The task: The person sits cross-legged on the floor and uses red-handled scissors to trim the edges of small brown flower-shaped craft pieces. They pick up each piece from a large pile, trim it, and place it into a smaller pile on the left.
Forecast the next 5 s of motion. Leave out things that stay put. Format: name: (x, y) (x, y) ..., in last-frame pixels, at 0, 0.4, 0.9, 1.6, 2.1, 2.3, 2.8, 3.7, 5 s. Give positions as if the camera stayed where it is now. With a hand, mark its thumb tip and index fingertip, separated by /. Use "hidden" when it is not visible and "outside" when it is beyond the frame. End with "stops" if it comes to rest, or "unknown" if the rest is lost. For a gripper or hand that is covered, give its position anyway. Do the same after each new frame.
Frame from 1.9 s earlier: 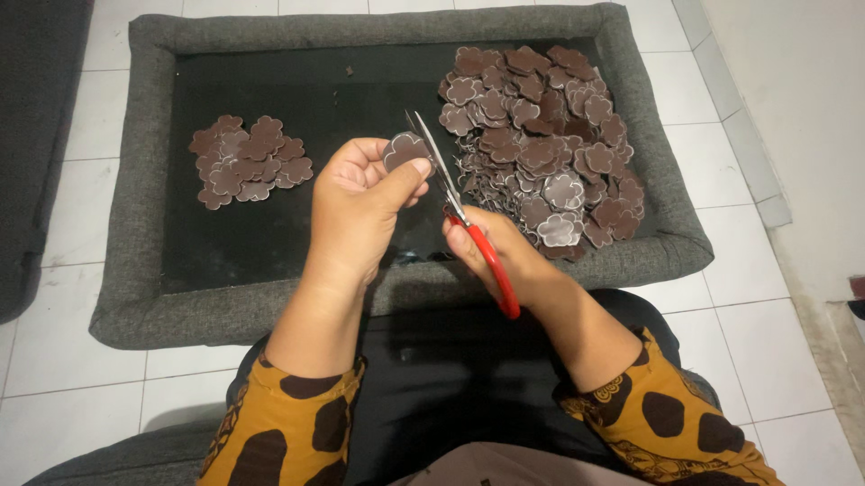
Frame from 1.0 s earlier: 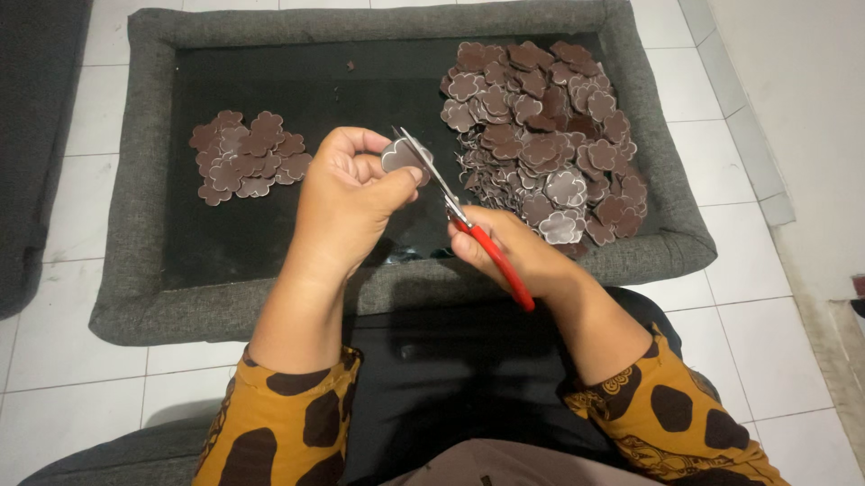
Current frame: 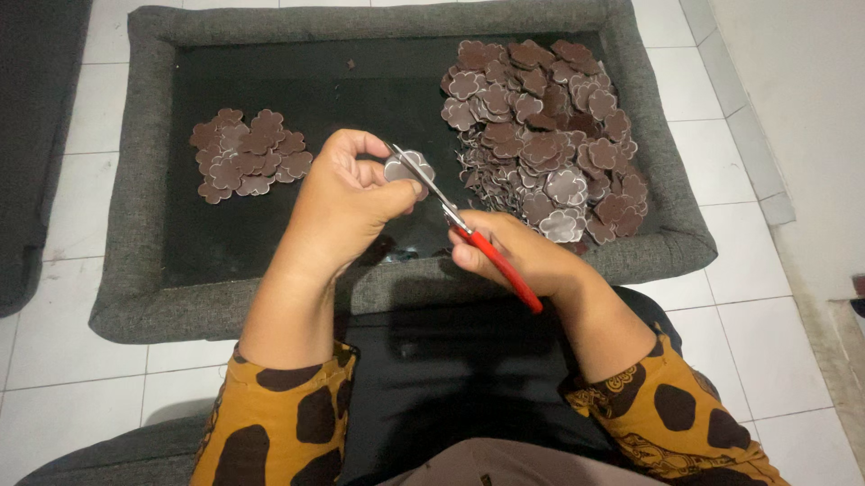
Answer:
red-handled scissors: (461, 224) (464, 225) (464, 223) (474, 216) (475, 215) (479, 212) (479, 210) (477, 206) (473, 212)
brown flower-shaped piece: (408, 171) (408, 172) (418, 174) (430, 170) (432, 170) (446, 180) (443, 176) (438, 173) (427, 180)
left hand: (417, 185)/(391, 151) (411, 183)/(388, 150) (425, 182)/(413, 169) (435, 176)/(435, 172) (432, 173)/(432, 170) (451, 182)/(446, 177) (443, 172)/(441, 168) (438, 164)/(439, 160) (425, 166)/(428, 166)
right hand: (450, 256)/(469, 255) (454, 252)/(475, 257) (453, 256)/(462, 252) (473, 251)/(462, 245) (471, 253)/(462, 243) (480, 242)/(456, 237) (471, 238)/(467, 240) (466, 226)/(469, 238) (459, 233)/(471, 243)

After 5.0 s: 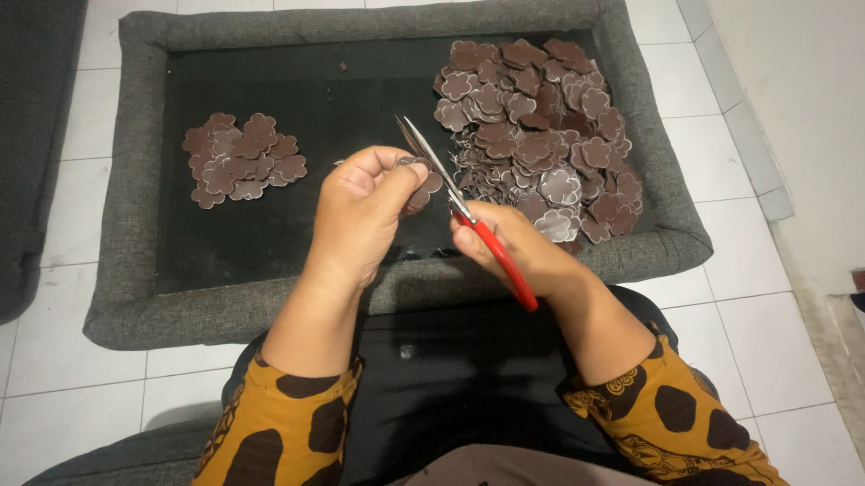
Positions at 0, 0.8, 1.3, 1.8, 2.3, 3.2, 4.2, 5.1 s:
brown flower-shaped piece: (420, 182) (402, 176) (390, 157) (403, 159) (407, 157) (401, 159) (406, 163) (405, 172)
left hand: (417, 168)/(421, 168) (407, 167)/(409, 165) (403, 163)/(412, 156) (413, 166)/(403, 155) (421, 164)/(410, 154) (413, 170)/(392, 148) (415, 177)/(385, 144) (414, 185)/(384, 149)

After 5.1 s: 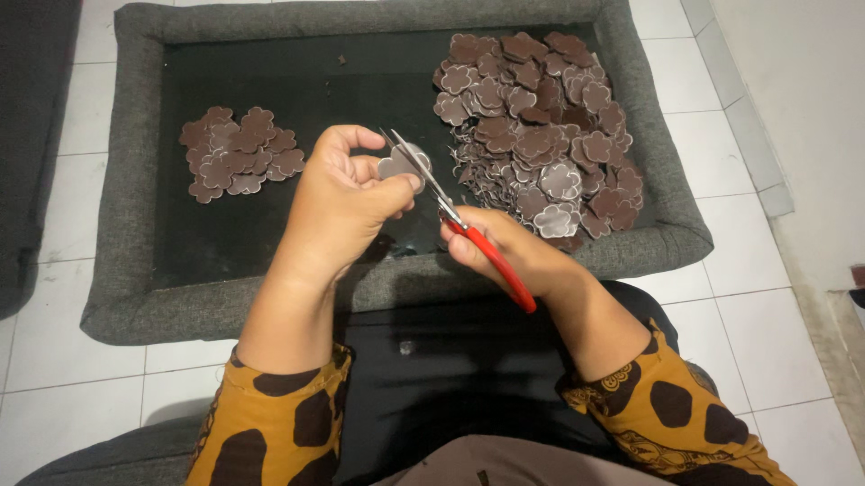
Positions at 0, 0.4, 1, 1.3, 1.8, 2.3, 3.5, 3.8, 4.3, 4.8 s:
brown flower-shaped piece: (404, 166) (405, 167) (419, 171) (417, 163) (411, 162) (423, 168) (426, 181) (425, 183) (421, 180) (421, 171)
left hand: (413, 179)/(383, 143) (411, 171)/(392, 148) (428, 176)/(419, 168) (421, 171)/(412, 159) (414, 169)/(405, 158) (423, 171)/(417, 162) (427, 174)/(424, 172) (426, 172)/(423, 170) (422, 169)/(422, 167) (421, 161)/(421, 158)
right hand: (445, 246)/(460, 253) (445, 246)/(464, 251) (455, 249)/(454, 249) (455, 250)/(450, 247) (444, 245)/(452, 248) (456, 240)/(437, 237) (459, 250)/(447, 242) (462, 253)/(446, 248) (463, 255)/(448, 250) (443, 228)/(445, 238)

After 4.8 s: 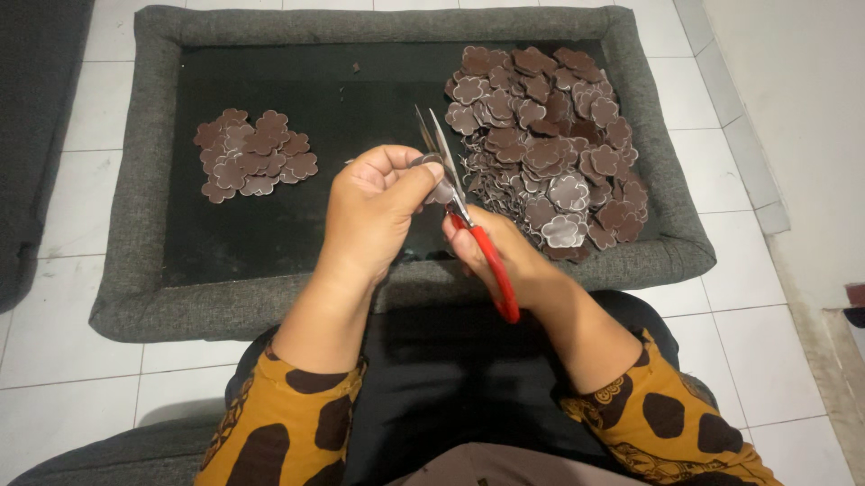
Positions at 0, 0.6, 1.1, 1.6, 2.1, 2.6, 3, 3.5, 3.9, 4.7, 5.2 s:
brown flower-shaped piece: (432, 178) (429, 176) (421, 178) (417, 179) (421, 181) (423, 180) (419, 179) (411, 173) (414, 171) (413, 170) (407, 173)
left hand: (434, 168)/(434, 165) (431, 165)/(428, 163) (422, 164)/(417, 163) (421, 163)/(419, 164) (428, 168)/(429, 169) (428, 165)/(429, 169) (425, 165)/(425, 168) (419, 166)/(416, 165) (421, 169)/(419, 166) (419, 168)/(418, 168) (423, 177)/(406, 156)
right hand: (454, 235)/(454, 244) (453, 230)/(455, 246) (455, 234)/(465, 252) (457, 235)/(476, 255) (462, 239)/(458, 255) (455, 233)/(456, 250) (456, 231)/(454, 250) (455, 234)/(471, 255) (453, 242)/(460, 255) stops

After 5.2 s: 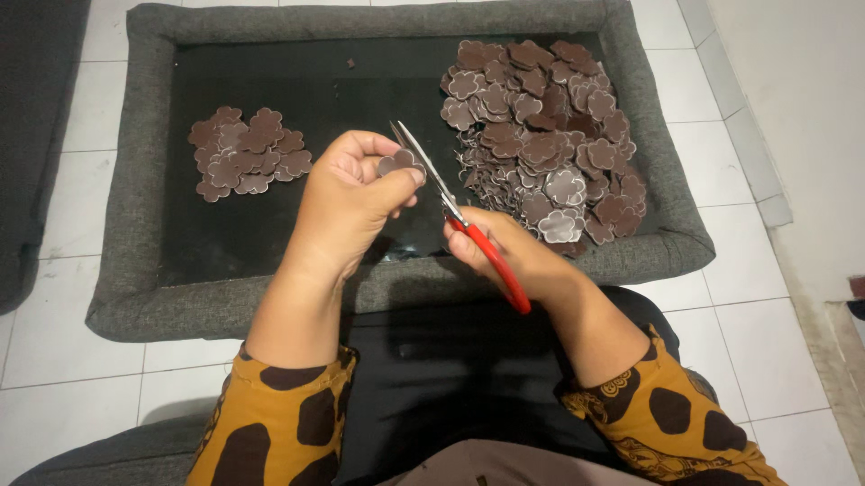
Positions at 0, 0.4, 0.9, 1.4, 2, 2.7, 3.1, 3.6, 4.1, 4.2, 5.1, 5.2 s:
brown flower-shaped piece: (401, 169) (396, 166) (402, 162) (401, 160) (399, 161) (403, 175) (402, 175) (412, 178) (421, 175) stops
left hand: (418, 173)/(401, 152) (411, 172)/(386, 145) (412, 169)/(389, 141) (412, 167)/(386, 140) (408, 166)/(385, 137) (410, 177)/(377, 143) (409, 176)/(377, 144) (419, 185)/(390, 158) (425, 177)/(413, 167) (426, 182)/(415, 170) (425, 178)/(408, 164) (428, 174)/(418, 166)
right hand: (447, 240)/(458, 250) (448, 235)/(468, 250) (447, 241)/(456, 250) (446, 236)/(454, 248) (448, 232)/(466, 256) (454, 246)/(462, 261) (456, 243)/(459, 260) (451, 255)/(455, 257) stops

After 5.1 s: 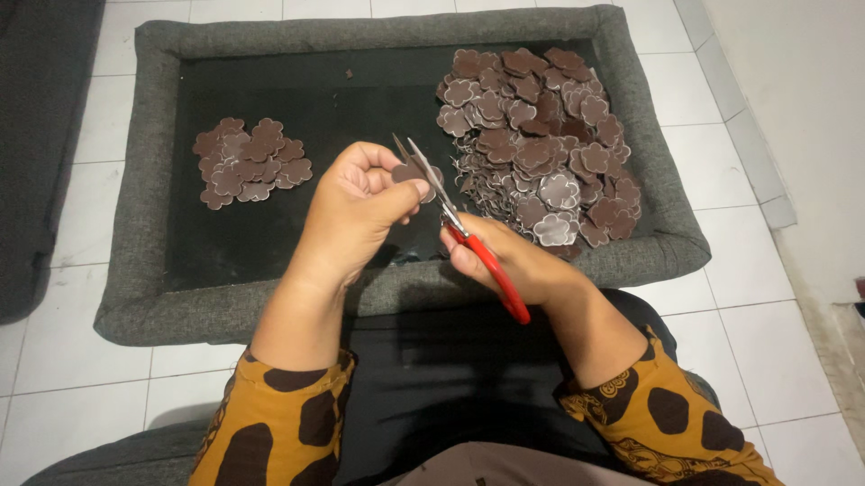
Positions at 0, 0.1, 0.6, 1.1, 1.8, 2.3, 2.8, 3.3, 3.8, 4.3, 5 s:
brown flower-shaped piece: (416, 181) (417, 180) (426, 183) (430, 187) (439, 189) (442, 189) (440, 188) (431, 187) (424, 188) (417, 188) (408, 185)
left hand: (420, 184)/(403, 170) (423, 180)/(414, 172) (432, 188)/(426, 181) (428, 191)/(428, 187) (436, 189)/(430, 182) (436, 187)/(429, 184) (434, 185)/(427, 182) (424, 179)/(418, 184) (417, 178)/(410, 184) (412, 175)/(408, 183) (406, 171)/(405, 178)
right hand: (448, 256)/(457, 256) (450, 259)/(453, 251) (469, 257)/(449, 258) (469, 257)/(449, 252) (472, 252)/(454, 249) (468, 244)/(445, 233) (459, 237)/(459, 246) (459, 237)/(462, 248) (454, 236)/(463, 251) stops

